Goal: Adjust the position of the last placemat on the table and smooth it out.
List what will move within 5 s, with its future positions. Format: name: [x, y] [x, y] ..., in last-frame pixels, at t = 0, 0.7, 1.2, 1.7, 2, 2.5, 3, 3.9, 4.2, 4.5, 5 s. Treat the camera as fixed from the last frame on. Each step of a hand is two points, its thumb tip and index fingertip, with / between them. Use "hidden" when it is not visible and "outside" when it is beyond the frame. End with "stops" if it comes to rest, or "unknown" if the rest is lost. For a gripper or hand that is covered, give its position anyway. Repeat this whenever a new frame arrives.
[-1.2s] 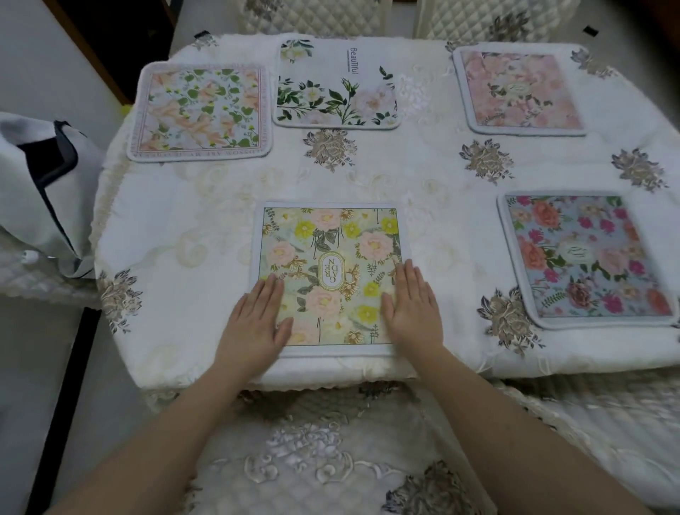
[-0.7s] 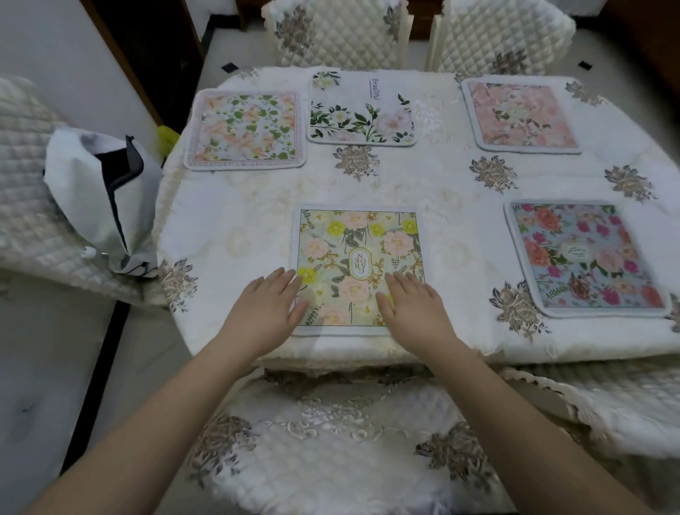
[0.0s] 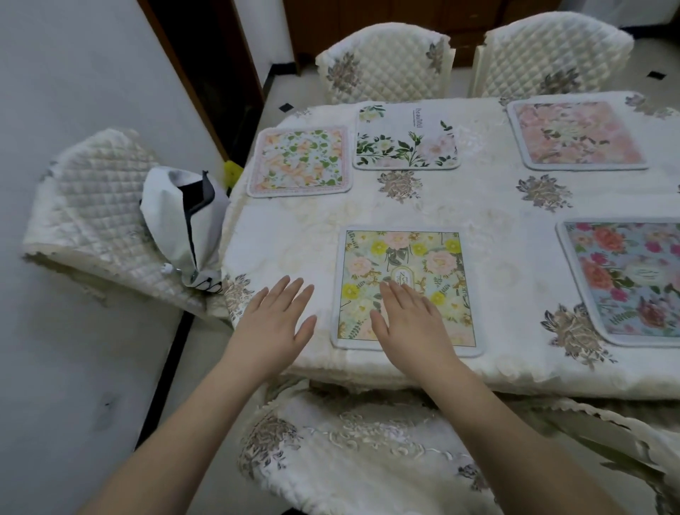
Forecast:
pink-bordered placemat with peach flowers and green leaves: [302, 159] [302, 159] [302, 159] [302, 159] [302, 159] [302, 159] [297, 158] [299, 162] [286, 174] [282, 193] [285, 204]
left hand: [312, 313]/[308, 283] [208, 300]/[217, 271] [167, 282]/[180, 253] [177, 232]/[185, 202] [164, 200]/[175, 173] [199, 174]/[207, 154] [254, 171]/[258, 158] [244, 171]/[252, 160] [227, 180]/[235, 169] [221, 201]/[229, 192] [229, 218]/[237, 210]
right hand: [375, 307]/[383, 279] [268, 302]/[285, 271] [223, 279]/[244, 248] [211, 237]/[233, 210] [186, 206]/[209, 182] [233, 178]/[254, 161] [300, 164]/[319, 156] [338, 172]/[333, 169] [329, 197]/[318, 191] [327, 222]/[315, 213] [332, 236]/[324, 226]

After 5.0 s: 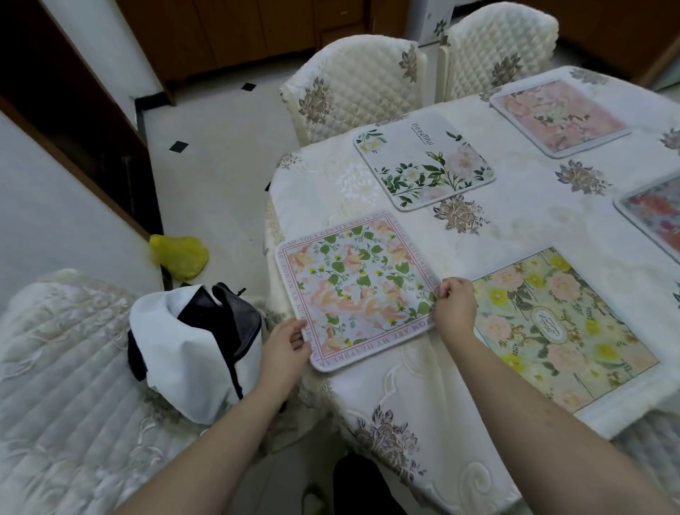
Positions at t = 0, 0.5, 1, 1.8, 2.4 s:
left hand: [307, 341]/[305, 322] [309, 321]/[305, 301] [349, 296]/[332, 273] [330, 264]/[317, 243] [309, 260]/[292, 241]
right hand: [452, 307]/[439, 299] [416, 290]/[411, 281] [358, 285]/[360, 260] [349, 243]/[349, 223] [400, 239]/[407, 222]

